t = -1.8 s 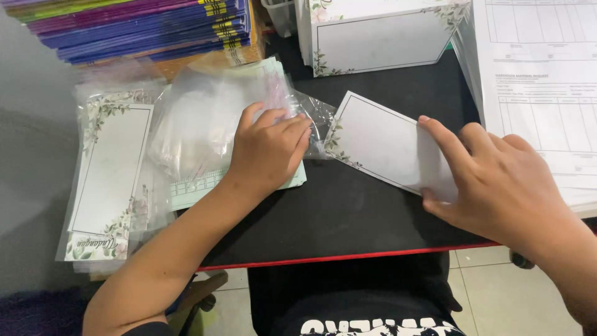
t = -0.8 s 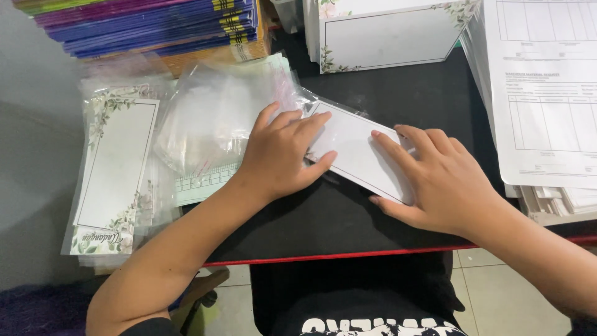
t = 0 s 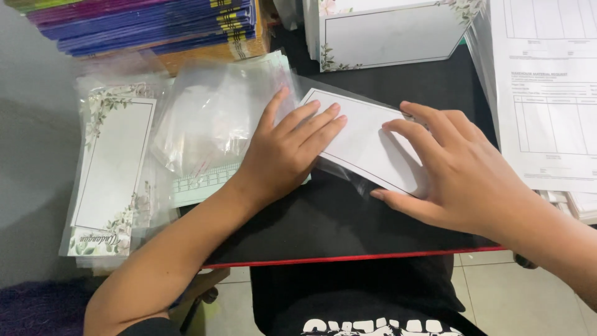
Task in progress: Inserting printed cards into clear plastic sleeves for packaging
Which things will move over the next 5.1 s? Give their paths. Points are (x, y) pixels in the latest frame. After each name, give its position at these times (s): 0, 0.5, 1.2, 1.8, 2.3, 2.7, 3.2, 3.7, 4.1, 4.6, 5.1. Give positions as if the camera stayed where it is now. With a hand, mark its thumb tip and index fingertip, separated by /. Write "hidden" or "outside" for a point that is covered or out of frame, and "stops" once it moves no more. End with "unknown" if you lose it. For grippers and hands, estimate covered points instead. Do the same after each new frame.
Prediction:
floral invitation card: (359, 142) (330, 98) (290, 103) (287, 104) (285, 104) (321, 119) (325, 122) (316, 117) (318, 118) (326, 116) (332, 112)
clear plastic sleeve: (340, 135) (318, 121) (313, 119) (310, 121) (309, 119) (335, 151) (348, 154) (333, 131) (330, 123) (335, 117) (338, 113)
left hand: (318, 131)/(341, 119) (304, 121)/(317, 90) (307, 128)/(333, 100) (319, 137)/(340, 108) (326, 141)/(339, 114) (317, 169)/(351, 150) (332, 175)/(354, 152) (318, 154)/(331, 149) (311, 145)/(292, 110) (298, 136)/(276, 89) (305, 131)/(269, 76)
right hand: (378, 199)/(389, 128) (371, 189)/(389, 99) (359, 185)/(364, 109) (356, 188)/(346, 121) (369, 185)/(354, 145) (402, 165)/(395, 124) (389, 154)/(387, 151) (382, 156)/(388, 132) (381, 144)/(410, 113) (389, 143)/(408, 142) (381, 141)/(382, 130)

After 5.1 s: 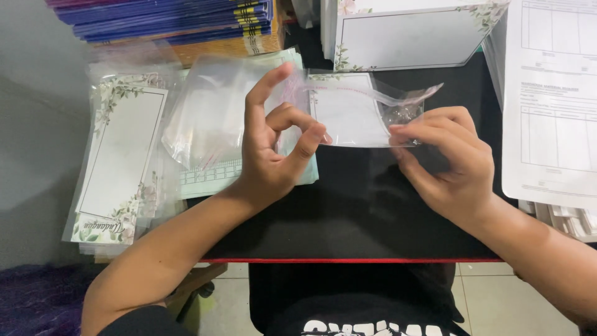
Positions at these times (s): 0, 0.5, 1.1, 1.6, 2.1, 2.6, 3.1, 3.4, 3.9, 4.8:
floral invitation card: (348, 112) (353, 113) (372, 114) (374, 116) (373, 117) (375, 115) (378, 116) (380, 119) (408, 128) (389, 141)
clear plastic sleeve: (354, 114) (357, 114) (370, 115) (372, 117) (371, 118) (373, 116) (376, 117) (378, 120) (404, 128) (386, 141)
left hand: (321, 130)/(288, 73) (341, 156)/(322, 128) (338, 149)/(333, 137) (340, 154)/(336, 144) (342, 155)/(328, 151) (321, 140)/(316, 142) (331, 151)/(328, 131) (325, 139)/(321, 137) (336, 148)/(330, 119) (340, 121)/(337, 122)
right hand: (395, 144)/(397, 134) (412, 131)/(405, 127) (433, 128)/(433, 120) (455, 121)/(451, 126) (454, 119)/(454, 119) (438, 124)/(434, 127) (445, 123)/(439, 126) (426, 131)/(430, 116) (445, 139)/(445, 131) (434, 120)/(438, 120)

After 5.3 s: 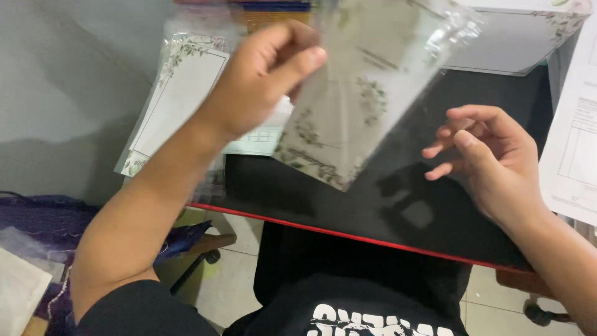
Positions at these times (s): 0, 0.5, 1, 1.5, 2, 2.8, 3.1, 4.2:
floral invitation card: (364, 89) (172, 104) (175, 115) (178, 112) (185, 108) stops
clear plastic sleeve: (366, 89) (175, 103) (178, 115) (181, 111) (187, 106) stops
left hand: (319, 58)/(321, 60) (142, 48)/(137, 54) (176, 79)/(173, 73) (200, 103)/(170, 61) (214, 101)/(183, 66) (266, 119)/(255, 73) (259, 108)/(265, 72) (257, 89)/(263, 67)
right hand: (459, 137)/(451, 117) (432, 150)/(427, 150) (428, 159)/(425, 155) (419, 161)/(416, 161) (418, 164)/(418, 167) (417, 162)/(416, 163) (410, 168)/(426, 127) (410, 174)/(423, 127)

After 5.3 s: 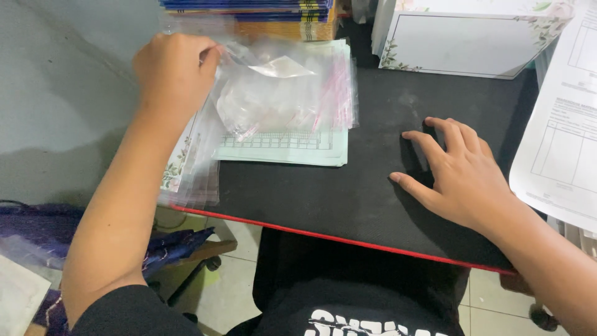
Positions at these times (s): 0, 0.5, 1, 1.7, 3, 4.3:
clear plastic sleeve: (266, 65) (251, 28) (367, 120) (391, 153) (420, 111) (437, 101)
left hand: (217, 50)/(213, 63) (202, 22)/(192, 37) (331, 99)/(310, 104) (367, 153)/(382, 134) (398, 164)/(408, 121) (421, 86)/(456, 48)
right hand: (397, 178)/(407, 134) (397, 178)/(407, 134) (399, 161)/(428, 114) (409, 181)/(402, 120) (399, 173)/(421, 123) (374, 193)/(371, 187)

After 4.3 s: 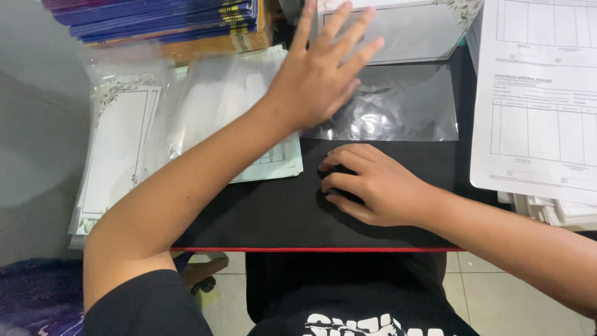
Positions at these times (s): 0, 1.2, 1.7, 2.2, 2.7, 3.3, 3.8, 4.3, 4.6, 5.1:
floral invitation card: (396, 26) outside (367, 115) (354, 190) (357, 191) (351, 160) (353, 184) (359, 170) (359, 170) (366, 165)
left hand: (359, 81)/(382, 40) outside (298, 80)/(311, 78) (325, 166)/(311, 156) (335, 187)/(334, 147) (322, 165)/(317, 159) (339, 204)/(344, 203) (317, 191)/(338, 189) (327, 192)/(339, 192) (333, 196)/(342, 188)
right hand: (328, 197)/(325, 192) (323, 206)/(318, 185) (341, 160)/(343, 129) (329, 226)/(327, 162) (332, 201)/(340, 157) (368, 153)/(384, 153) (382, 215)/(352, 193) (382, 205)/(348, 178) (378, 211)/(346, 180) (455, 190)/(461, 153)

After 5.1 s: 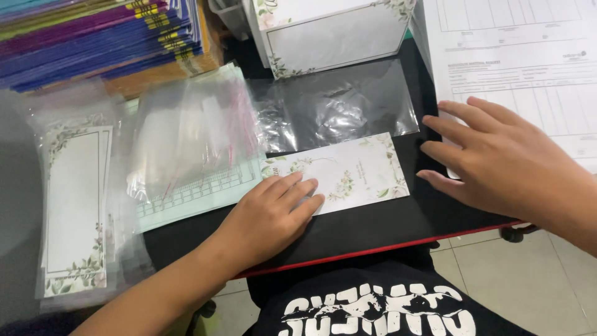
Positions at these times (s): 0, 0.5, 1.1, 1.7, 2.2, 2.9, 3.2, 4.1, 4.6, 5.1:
floral invitation card: (336, 175) (336, 175) (328, 180) (316, 185) stops
stack of sleeved floral cards: (86, 207) (86, 207) (86, 207) (86, 207) (77, 209) (81, 207) (84, 205) (74, 208) (73, 206) (79, 205)
pile of empty clear plastic sleeves: (193, 138) (193, 138) (193, 138) (193, 138) (193, 138) (193, 138) (189, 131) (177, 136) stops
left hand: (311, 209)/(318, 200) (315, 212)/(333, 197) (289, 227)/(300, 193) (4, 197)/(19, 193) (22, 181)/(49, 187) (42, 170)/(56, 180) (57, 175)/(67, 170) (46, 173)/(60, 174) (41, 174)/(53, 173) (44, 174)/(59, 167)
right hand: (426, 183)/(425, 146) (417, 203)/(399, 168) (363, 214)/(330, 178) (279, 198)/(255, 170) (263, 195)/(247, 167) (265, 152)/(255, 143) (254, 163)/(253, 159) (260, 173)/(254, 163) (264, 184)/(241, 176) (272, 185)/(249, 173)

